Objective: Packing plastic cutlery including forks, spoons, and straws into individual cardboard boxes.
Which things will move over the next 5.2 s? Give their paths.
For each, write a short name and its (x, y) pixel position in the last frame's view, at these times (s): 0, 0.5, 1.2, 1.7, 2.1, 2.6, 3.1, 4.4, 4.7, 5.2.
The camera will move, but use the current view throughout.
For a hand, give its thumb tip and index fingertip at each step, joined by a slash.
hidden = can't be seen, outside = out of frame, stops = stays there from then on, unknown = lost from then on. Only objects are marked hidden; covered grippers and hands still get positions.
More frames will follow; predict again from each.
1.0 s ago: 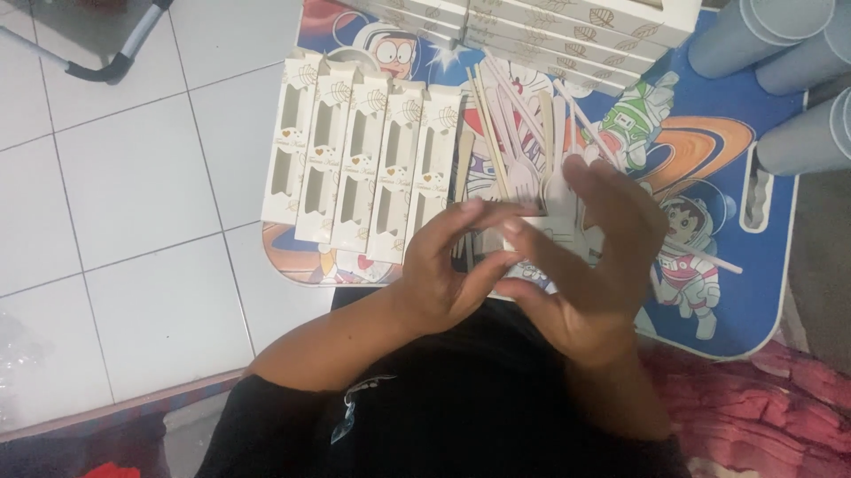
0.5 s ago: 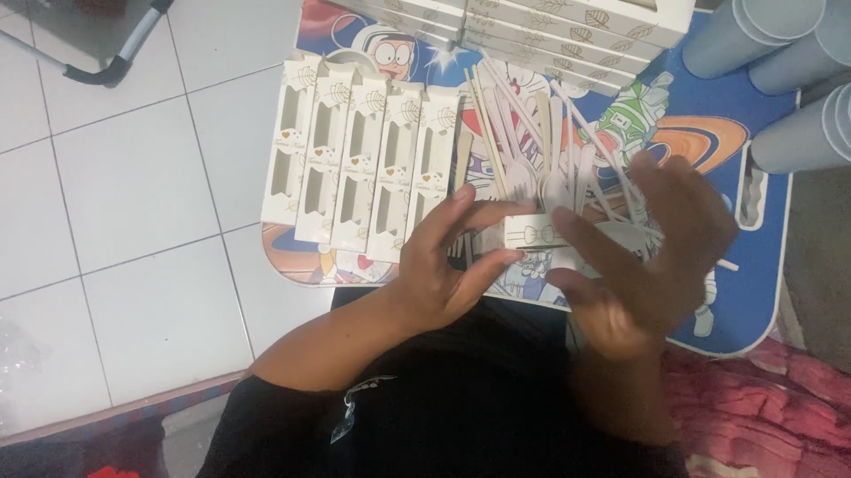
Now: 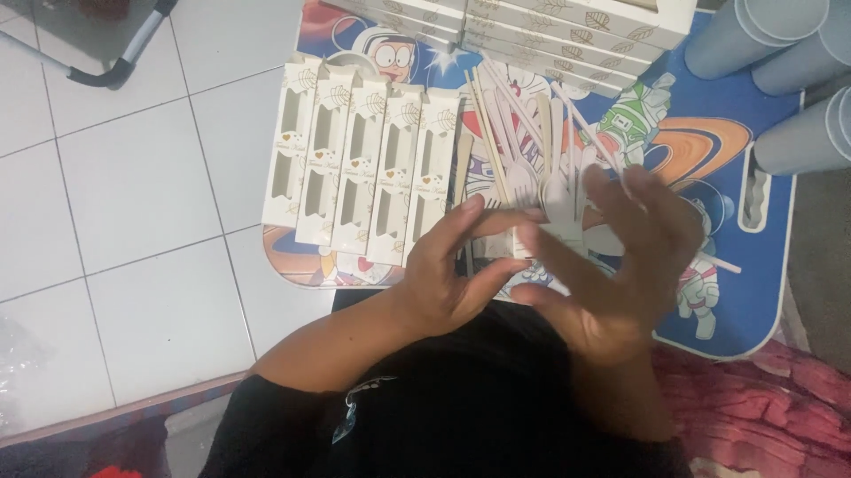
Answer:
white cardboard box with green cutlery: (535, 239) (534, 241) (530, 238) (529, 244) (528, 231) (533, 236) (529, 240) (511, 254) (509, 210) (450, 169)
left hand: (525, 264)/(478, 199) (528, 262)/(483, 197) (530, 260)/(479, 192) (531, 261)/(482, 195) (527, 252)/(479, 181) (529, 258)/(486, 190) (524, 259)/(482, 196) (523, 268)/(492, 197) (494, 223)/(478, 174) (358, 148)/(347, 121)
right hand: (514, 291)/(530, 225) (502, 292)/(525, 224) (523, 281)/(541, 215) (501, 284)/(522, 221) (517, 277)/(543, 208) (531, 276)/(561, 210) (522, 272)/(550, 212) (502, 300)/(528, 231) (520, 246)/(558, 183) (549, 240)/(571, 189)

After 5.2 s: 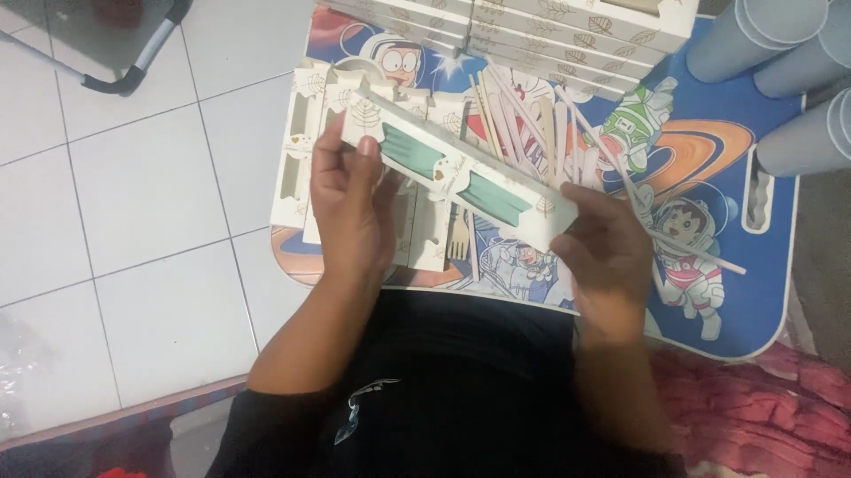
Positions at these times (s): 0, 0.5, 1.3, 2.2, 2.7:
white cardboard box with green cutlery: (455, 170) (504, 185) (503, 173) (630, 11) (620, 9)
left hand: (366, 149)/(354, 123) (413, 159)/(411, 133) (398, 161)/(373, 176) (328, 151)/(321, 119) (306, 142)/(282, 105)
right hand: (551, 239)/(573, 189) (623, 239)/(615, 196) (590, 214)/(631, 162) (695, 52)/outside (689, 33)/outside

